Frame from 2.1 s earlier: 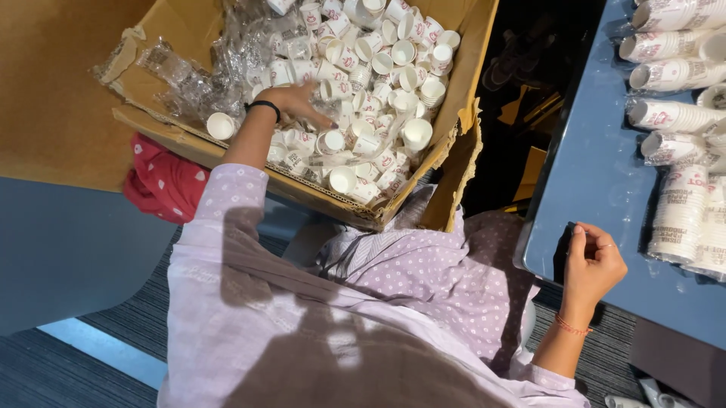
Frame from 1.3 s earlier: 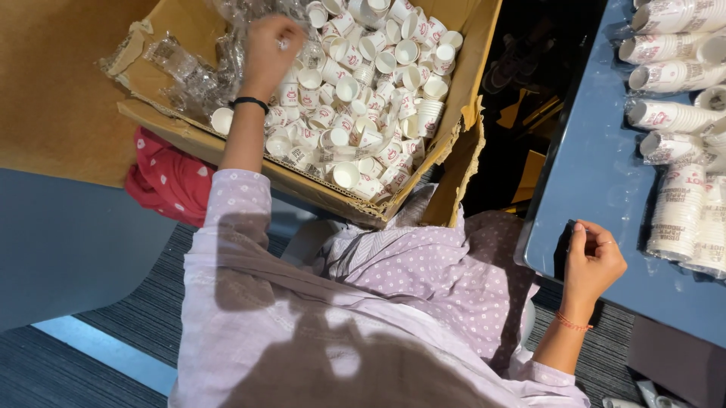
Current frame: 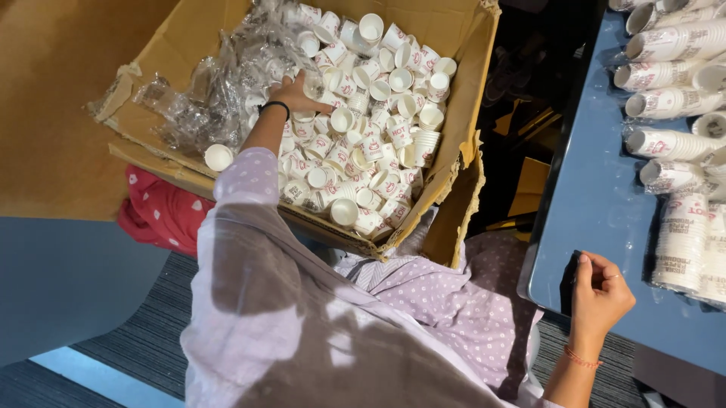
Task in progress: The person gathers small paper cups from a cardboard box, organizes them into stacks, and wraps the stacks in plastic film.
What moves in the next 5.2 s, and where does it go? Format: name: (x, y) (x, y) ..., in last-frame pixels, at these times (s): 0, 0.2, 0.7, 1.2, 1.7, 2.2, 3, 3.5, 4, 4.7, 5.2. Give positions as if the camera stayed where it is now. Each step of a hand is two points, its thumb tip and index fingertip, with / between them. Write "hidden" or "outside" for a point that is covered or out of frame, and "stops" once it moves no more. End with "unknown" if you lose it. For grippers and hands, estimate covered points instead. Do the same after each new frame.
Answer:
small white paper cup: hidden hidden hidden hidden hidden hidden (387, 159) (541, 280) (607, 273) (621, 277) (607, 271)
small bunch of white paper cups: hidden hidden hidden hidden (397, 183) (404, 168) (391, 142) (554, 260) (569, 264) (584, 281) (549, 264)
left hand: (328, 115)/(300, 71) (332, 103)/(303, 75) (348, 133)/(333, 129) (409, 158)/(391, 164) (386, 203)/(407, 178) (400, 196)/(413, 173) (393, 164)/(400, 142) (540, 284)/(550, 255) (559, 283)/(564, 260) (570, 271)/(571, 273) (547, 260)/(548, 260)
right hand: (586, 256)/(585, 258) (588, 259)/(587, 257) (591, 258)/(590, 257) (592, 255)/(590, 256) (594, 258)/(594, 254) (594, 258)/(594, 255) (593, 256)/(593, 253) (582, 307)/(618, 277) (613, 282)/(644, 271) (599, 301)/(637, 292) (631, 296)/(663, 269)

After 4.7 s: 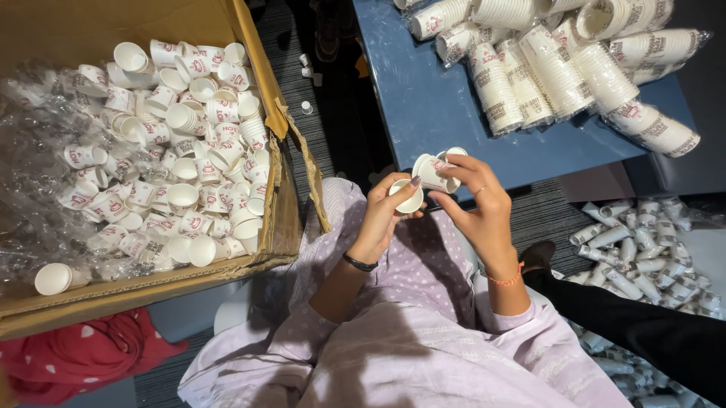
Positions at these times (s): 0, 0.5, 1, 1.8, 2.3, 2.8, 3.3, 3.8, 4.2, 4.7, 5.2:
small bunch of white paper cups: (420, 184) (400, 185) (412, 196) (413, 199) (463, 146) (461, 155) stops
left hand: (412, 181)/(417, 181) (395, 183)/(400, 182) (410, 194)/(415, 193) (421, 208)/(402, 178) (430, 228)/(420, 200) (300, 162)/(281, 144) (279, 153)/(266, 107) (242, 142)/(250, 127) (240, 116)/(262, 101) (250, 111)/(263, 104) (247, 124)/(268, 111)
right hand: (431, 193)/(445, 169) (458, 171)/(458, 137) (430, 203)/(429, 178) (417, 225)/(414, 185) (450, 154)/(477, 141) (446, 162)/(474, 150) (433, 169)/(480, 129) (431, 167)/(478, 129) (432, 165)/(489, 128) stops

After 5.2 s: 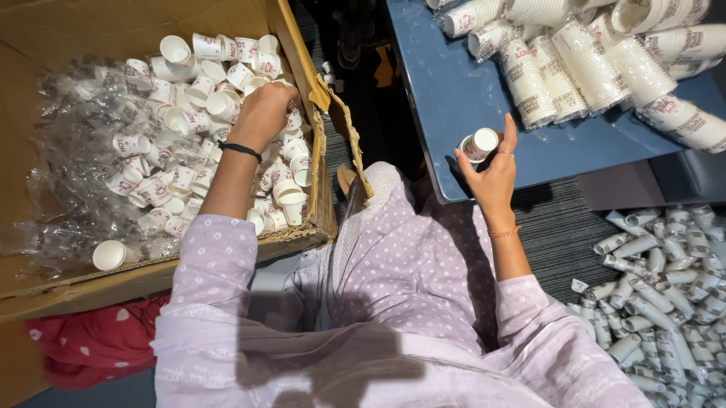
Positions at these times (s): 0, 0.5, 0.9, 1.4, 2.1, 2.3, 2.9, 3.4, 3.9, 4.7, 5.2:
short stack of nested paper cups: hidden (273, 85) (346, 69) (422, 161) (408, 176) (423, 187) (438, 167) (428, 154) (426, 161) (413, 157) (400, 174)
white paper cup with red print: hidden hidden hidden hidden (519, 136) (502, 123) (484, 135) hidden hidden hidden hidden
white paper cup with red print: hidden hidden hidden hidden hidden hidden hidden (510, 130) (490, 132) hidden hidden
white paper cup with red print: hidden hidden hidden hidden hidden hidden hidden hidden hidden (481, 140) (522, 131)
left hand: (274, 111)/(295, 99) (267, 92)/(276, 77) (323, 77)/(321, 68) (398, 165)/(401, 159) (394, 165)/(398, 158) (410, 188)/(417, 178) (416, 166)/(421, 161) (413, 156)/(417, 152) (413, 160)/(418, 154) (411, 153)/(414, 147) (349, 176)/(352, 177)
right hand: (456, 152)/(511, 115) (454, 156)/(511, 117) (478, 160)/(542, 124) (419, 193)/(447, 168) (515, 147)/(536, 134) (496, 135)/(511, 118) (431, 199)/(453, 163) (508, 139)/(524, 128) (490, 141)/(505, 123) (480, 158)/(495, 135) (527, 141)/(534, 125)

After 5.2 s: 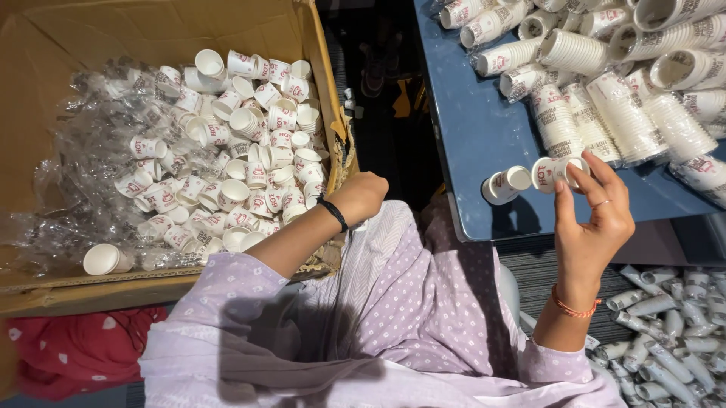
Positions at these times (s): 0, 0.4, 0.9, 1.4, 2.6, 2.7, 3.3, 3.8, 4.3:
short stack of nested paper cups: (427, 203) (414, 215) (397, 228) (434, 217) (423, 208) (419, 194) (423, 200) (433, 210) (529, 166)
white paper cup with red print: (558, 173) (529, 174) (526, 177) (526, 177) hidden hidden hidden hidden hidden
white paper cup with red print: hidden hidden hidden hidden hidden (457, 202) (525, 165) (525, 165) hidden
left hand: (369, 199)/(372, 200) (369, 198)/(373, 200) (391, 223)/(401, 216) (422, 205)/(424, 200) (424, 188)/(423, 184) (422, 183)/(425, 179) (414, 195)/(430, 182) (421, 197)/(434, 184) (424, 189)/(430, 187)
right hand: (561, 183)/(570, 168) (532, 178)/(541, 162) (465, 229)/(482, 208) (444, 237)/(458, 216) (421, 237)/(443, 208) (449, 224)/(472, 203) (531, 179)/(545, 170) (434, 227)/(453, 206) (526, 173)/(542, 159)

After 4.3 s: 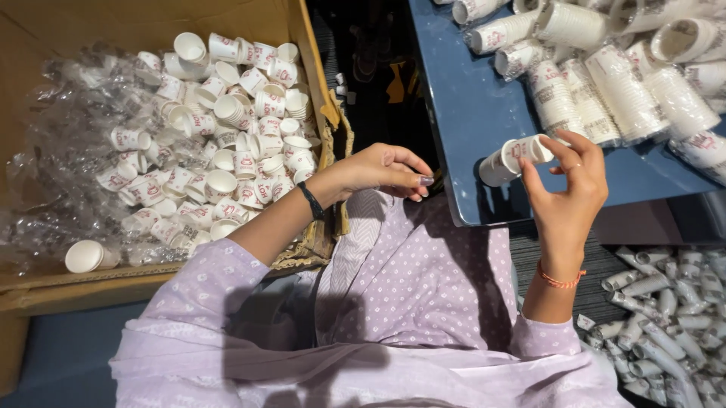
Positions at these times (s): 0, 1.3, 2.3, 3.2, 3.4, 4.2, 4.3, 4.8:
bunch of nested paper cups: hidden hidden (406, 70) (444, 127) (456, 141) (440, 131) (444, 133) (416, 112)
white paper cup with red print: hidden hidden (409, 144) (480, 202) (476, 192) (472, 184) (473, 183) (537, 173)
left hand: (420, 178)/(425, 176) (288, 138)/(239, 104) (403, 122)/(407, 82) (438, 166)/(446, 142) (443, 177)/(452, 154) (439, 173)/(445, 135) (440, 175)/(447, 136) (425, 149)/(423, 117)
right hand: (525, 159)/(542, 144) (419, 264)/(423, 252) (430, 226)/(453, 203) (474, 218)/(502, 226) (463, 210)/(493, 219) (464, 202)/(495, 199) (463, 201)/(492, 199) (524, 187)/(553, 192)

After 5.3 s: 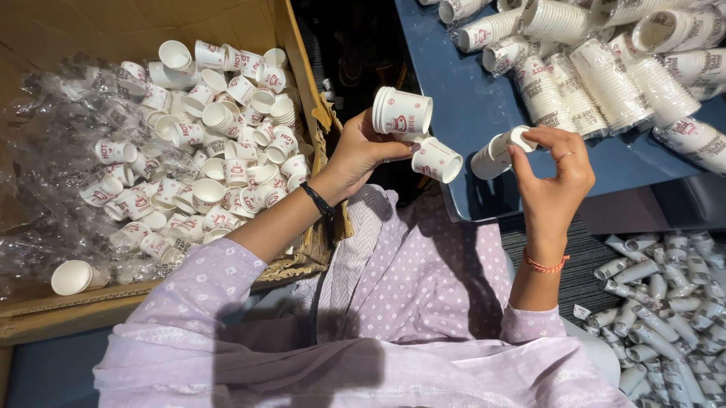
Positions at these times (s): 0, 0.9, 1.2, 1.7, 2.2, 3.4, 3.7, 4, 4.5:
bunch of nested paper cups: (403, 113) (405, 120) (409, 116) (446, 142) (455, 152) (428, 119) (427, 119) (434, 140) (435, 137)
white paper cup with red print: (437, 160) (528, 140) (518, 140) (524, 139) (524, 139) hidden hidden hidden hidden
white paper cup with red print: hidden hidden hidden (435, 175) (437, 181) (439, 158) (547, 134) (523, 134) (524, 133)
left hand: (408, 149)/(405, 119) (407, 146)/(413, 117) (410, 144)/(415, 121) (428, 161)/(441, 153) (433, 164)/(445, 162) (417, 140)/(428, 137) (411, 130)/(423, 141) (423, 151)/(430, 152) (417, 139)/(429, 153)
right hand: (514, 146)/(530, 138) (519, 147)/(545, 127) (508, 150)/(538, 124) (448, 177)/(479, 144) (461, 172)/(491, 157) (446, 173)/(462, 158) (547, 145)/(555, 136) (517, 146)/(536, 135) (480, 165)/(515, 141)

